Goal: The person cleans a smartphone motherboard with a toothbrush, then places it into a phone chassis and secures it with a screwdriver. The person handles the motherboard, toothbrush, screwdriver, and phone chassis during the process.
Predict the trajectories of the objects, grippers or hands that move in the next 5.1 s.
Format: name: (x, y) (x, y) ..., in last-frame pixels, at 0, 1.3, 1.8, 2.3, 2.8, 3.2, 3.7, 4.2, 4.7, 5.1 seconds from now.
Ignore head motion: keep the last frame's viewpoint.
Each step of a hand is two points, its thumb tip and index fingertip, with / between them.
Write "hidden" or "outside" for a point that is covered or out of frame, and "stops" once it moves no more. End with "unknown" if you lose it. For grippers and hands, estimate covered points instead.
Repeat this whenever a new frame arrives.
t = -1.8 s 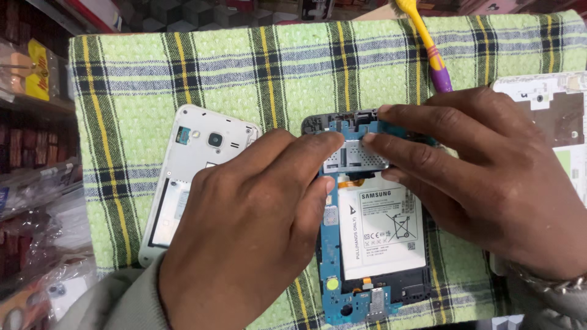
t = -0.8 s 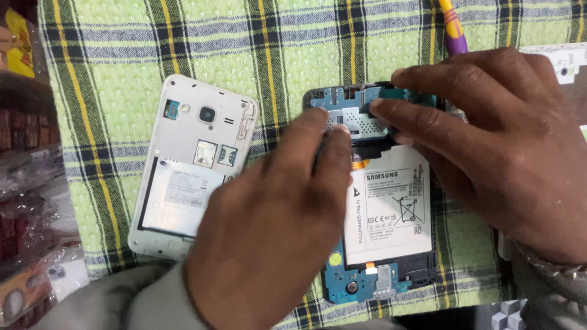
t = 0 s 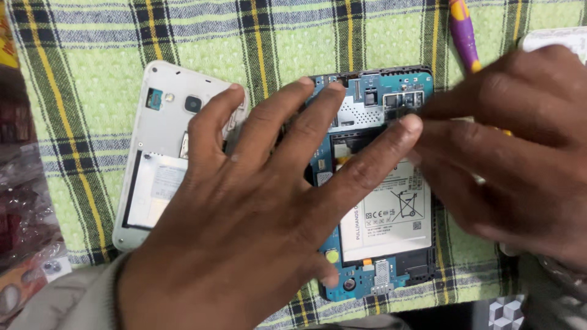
blue motherboard: (358, 112) (353, 112) (354, 111) (357, 110) (365, 101) (361, 105) (345, 111) (345, 111) (345, 111) (411, 101)
white back cover with green and brown patches: (559, 41) (559, 41) (559, 41) (559, 41) outside (556, 141) stops
left hand: (329, 250)/(403, 134) (338, 256)/(382, 124) (335, 252)/(389, 127) (332, 245)/(379, 126) (341, 255)/(390, 125) (344, 258)/(387, 135) outside/(532, 248) (469, 299)/(464, 251) (372, 174)/(417, 132) (342, 152)/(339, 124)
right hand: (413, 153)/(405, 136) (367, 290)/(358, 266) (409, 285)/(399, 257) (383, 318)/(370, 282) (428, 285)/(435, 255) (442, 116)/(456, 105) (457, 104)/(469, 95) outside (461, 289)/(455, 273) (385, 310)/(383, 296)

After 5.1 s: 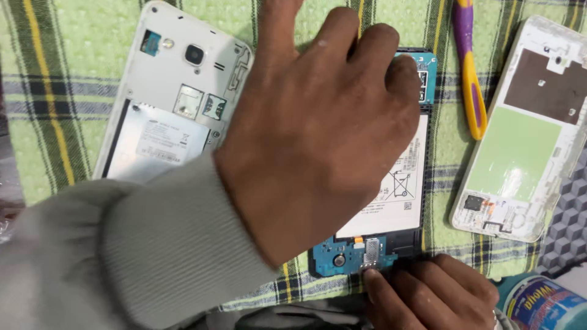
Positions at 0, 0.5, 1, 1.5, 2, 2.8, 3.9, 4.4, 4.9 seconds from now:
blue motherboard: (424, 82) (416, 84) (408, 97) (383, 95) (382, 97) (386, 95) (378, 97) (385, 96) (383, 90)
left hand: (380, 114)/(380, 84) (357, 96)/(365, 71) (367, 153)/(396, 63) (317, 149)/(414, 84) (321, 147)/(402, 91) (323, 148)/(386, 97) (309, 183)/(396, 104) (307, 156)/(391, 107) (307, 163)/(386, 111)
right hand: (367, 281)/(371, 267) (368, 276)/(370, 268) (368, 267)/(375, 258) (367, 268)/(377, 257) (364, 270)/(367, 256) (380, 271)/(372, 254) (354, 270)/(360, 258) (381, 276)/(386, 272) (376, 271)/(385, 260)

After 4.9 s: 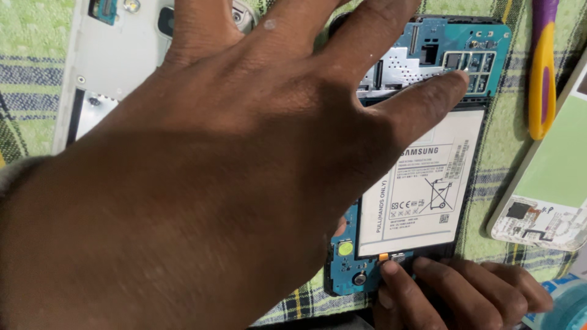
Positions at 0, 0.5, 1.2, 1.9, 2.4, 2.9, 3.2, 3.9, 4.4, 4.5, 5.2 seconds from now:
blue motherboard: (408, 67) (410, 67) (410, 58) (416, 71) (403, 70) (399, 63) (410, 70) (411, 60) (414, 60) (413, 58) (418, 60)
left hand: (308, 165)/(421, 102) (296, 181)/(419, 91) (301, 184)/(409, 81) (321, 167)/(410, 65) (335, 159)/(413, 63) (346, 164)/(426, 63) (353, 161)/(421, 65) (361, 158)/(410, 67) (367, 161)/(408, 76) (365, 164)/(409, 81) (356, 151)/(389, 86)
right hand: (381, 278)/(393, 269) (385, 281)/(394, 268) (393, 269)/(405, 262) (401, 290)/(418, 276) (376, 288)/(381, 272) (373, 281)/(381, 274) (386, 288)/(394, 279) (376, 286)/(390, 268) (387, 281)/(389, 268) (384, 273)/(381, 266) (383, 287)/(392, 276)

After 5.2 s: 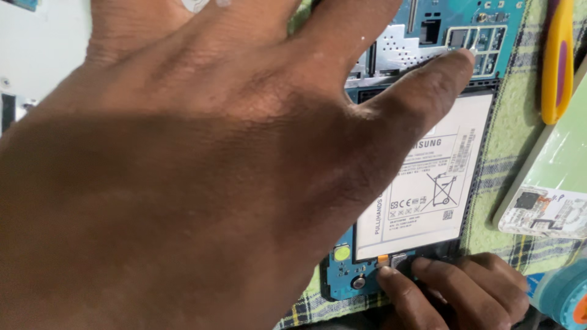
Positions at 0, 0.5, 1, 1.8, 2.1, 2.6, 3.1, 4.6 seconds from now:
blue motherboard: (409, 48) (410, 44) (486, 41) (415, 47) (421, 51) (412, 42) (399, 49) (407, 49)
green and black screwdriver: hidden hidden hidden outside (492, 288) (497, 310) (475, 297) (539, 287)
left hand: (342, 151)/(377, 78) (335, 142)/(366, 82) (336, 131)/(365, 78) (334, 127)/(374, 65) (340, 136)/(383, 75) (338, 136)/(392, 65) (329, 136)/(393, 50) (327, 142)/(393, 44)
right hand: (375, 285)/(384, 275) (393, 298)/(393, 279) (313, 300)/(343, 273) (440, 307)/(483, 271) (548, 258)/(501, 258) (494, 271)/(461, 273) (474, 274)/(443, 269) (443, 235)/(456, 211)

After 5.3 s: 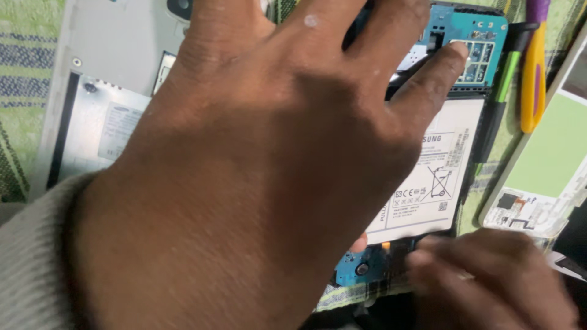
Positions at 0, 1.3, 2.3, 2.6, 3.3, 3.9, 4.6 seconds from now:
phone chassis with Samsung battery: (433, 165) (433, 165) (433, 165) (433, 165) (527, 123) (497, 104) (497, 104)
blue motherboard: (429, 50) (474, 43) (582, 6) (570, 54) outside outside outside
left hand: (337, 132)/(431, 36) (358, 221)/(430, 34) (397, 198)/outside (462, 188)/outside unknown
right hand: (401, 252)/(415, 225) (389, 261)/(397, 251) (469, 259)/(444, 246) (480, 261)/(484, 251) (530, 226)/outside (424, 322)/(525, 311) (426, 285)/(478, 255)

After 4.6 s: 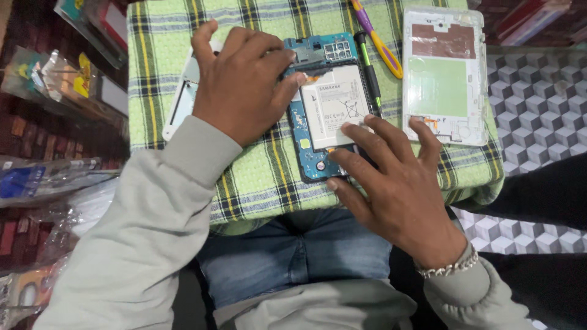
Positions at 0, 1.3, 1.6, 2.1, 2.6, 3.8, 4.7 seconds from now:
phone chassis with Samsung battery: (330, 107) (330, 107) (329, 104) (319, 99) (321, 101) (320, 100) (325, 97)
blue motherboard: (314, 55) (314, 55) (323, 45) (312, 37) stops
left hand: (297, 78)/(288, 62) (312, 49)/(300, 25) (310, 51)/(299, 30) (308, 30)/(289, 19) (313, 37)/(280, 32) (305, 51)/(293, 25) (303, 51)/(297, 25)
right hand: (331, 184)/(336, 156) (345, 177)/(339, 151) (341, 175)/(332, 151) (334, 177)/(327, 157) (330, 169)/(324, 152) (336, 170)/(327, 149) (339, 168)/(331, 146)

